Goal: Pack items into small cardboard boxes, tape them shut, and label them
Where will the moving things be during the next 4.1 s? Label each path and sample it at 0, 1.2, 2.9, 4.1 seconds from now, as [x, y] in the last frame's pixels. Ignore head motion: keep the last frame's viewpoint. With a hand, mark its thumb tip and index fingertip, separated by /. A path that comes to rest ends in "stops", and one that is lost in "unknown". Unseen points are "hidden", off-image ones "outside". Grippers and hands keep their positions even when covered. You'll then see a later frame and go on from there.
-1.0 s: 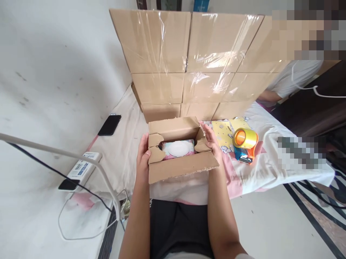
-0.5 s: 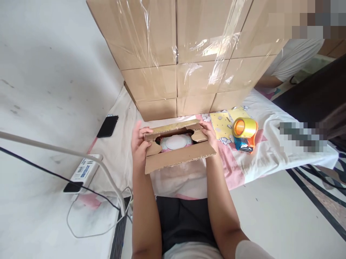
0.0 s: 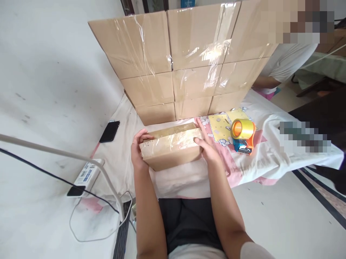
left hand: [135, 140]/[145, 132] [178, 153]/[181, 145] [185, 157]/[188, 148] [222, 159]/[217, 155]

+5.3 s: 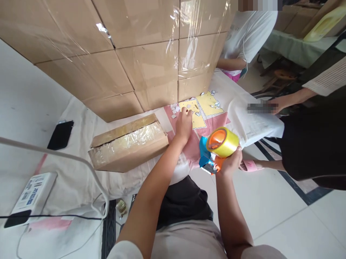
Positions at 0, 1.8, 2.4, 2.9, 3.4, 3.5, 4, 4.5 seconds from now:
orange and blue tape dispenser with yellow roll: [218, 149] [231, 243] [218, 129] [217, 125] stops
strip of clear tape: hidden hidden [139, 186] [143, 188] [119, 174] [121, 154] [135, 130] hidden
left hand: [190, 117]/[193, 115] [116, 192]/[122, 191] [143, 186]/[145, 178] [148, 192]/[152, 193] [118, 190]/[121, 180] [116, 186]/[107, 174] [136, 163]/[132, 148] [140, 162]/[134, 152]
right hand: [241, 147]/[233, 141] [234, 224]/[220, 215] [232, 115]/[226, 120] [140, 195]/[136, 196] [112, 162]/[120, 164] [109, 144]/[116, 144] [127, 127]/[125, 116] [213, 108]/[212, 110]

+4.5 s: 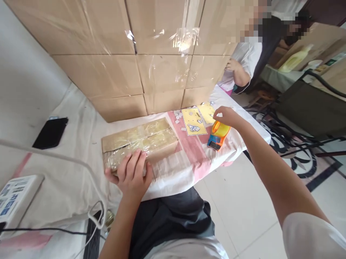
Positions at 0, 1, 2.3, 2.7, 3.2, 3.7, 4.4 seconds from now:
small cardboard box with glossy taped flaps: [139, 146] [139, 149] [138, 147] [139, 146] [138, 145] [142, 145] [161, 138]
left hand: [148, 164]/[145, 153] [147, 163]/[146, 159] [147, 162]/[148, 157] [148, 162]/[148, 157] [148, 162]/[148, 158] [135, 168]/[132, 162] [142, 165]/[135, 157]
right hand: [215, 117]/[214, 118] [197, 131]/[197, 130] [198, 128]/[194, 130] [195, 129]/[193, 132] [197, 127]/[191, 126] [176, 146]/[174, 135] [171, 143]/[170, 141]

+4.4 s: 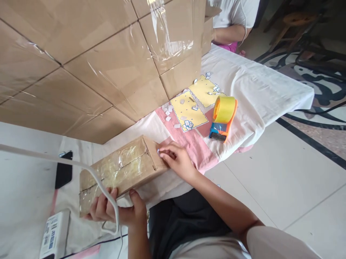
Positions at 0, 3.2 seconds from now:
small cardboard box with glossy taped flaps: [122, 175] [234, 46]
left hand: [133, 190]/[118, 189] [49, 151]/[32, 155]
right hand: [160, 155]/[158, 152] [34, 139]/[41, 131]

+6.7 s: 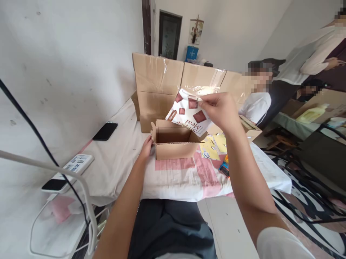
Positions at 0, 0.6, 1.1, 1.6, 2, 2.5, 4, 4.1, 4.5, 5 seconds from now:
orange and blue tape dispenser with yellow roll: [225, 167] [225, 167] [225, 167] [225, 167] [225, 167] [225, 167] [230, 160] [224, 164] [211, 190] [211, 183]
white and brown snack packet: [189, 112] [173, 140] [177, 138] [177, 138] hidden hidden hidden hidden hidden hidden
left hand: [155, 137]/[157, 136] [153, 137]/[153, 132] [154, 140]/[159, 134] [152, 142]/[158, 138] [158, 141]/[158, 137] [157, 142]/[161, 135] [174, 147]/[175, 137] [175, 149]/[177, 143] [201, 168]/[203, 169] [197, 169]/[195, 169]
right hand: [201, 104]/[197, 111] [180, 134]/[178, 134] [208, 133]/[192, 133] [205, 136]/[199, 128] [194, 136]/[196, 130] [194, 133]/[193, 125] [230, 157]/[231, 157] [224, 161]/[225, 158] [219, 194]/[209, 186] [224, 169]/[207, 165]

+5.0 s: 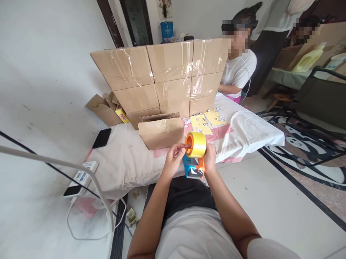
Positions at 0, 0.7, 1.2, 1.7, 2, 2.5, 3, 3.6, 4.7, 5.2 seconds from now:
orange and blue tape dispenser with yellow roll: [195, 154] [203, 143] [212, 149] [221, 156] [217, 130] stops
strip of clear tape: hidden hidden hidden [167, 176] [175, 182] [180, 174] [176, 166] [167, 125] hidden [166, 125]
left hand: [183, 146]/[184, 148] [196, 165]/[199, 172] [178, 185]/[180, 186] [165, 180]/[167, 173] [177, 186]/[176, 174] [176, 173]/[172, 159] [172, 169]/[168, 154] [160, 125]/[158, 114] [169, 135]/[167, 126] [183, 147]/[186, 149]
right hand: [206, 139]/[194, 141] [213, 140]/[203, 138] unknown

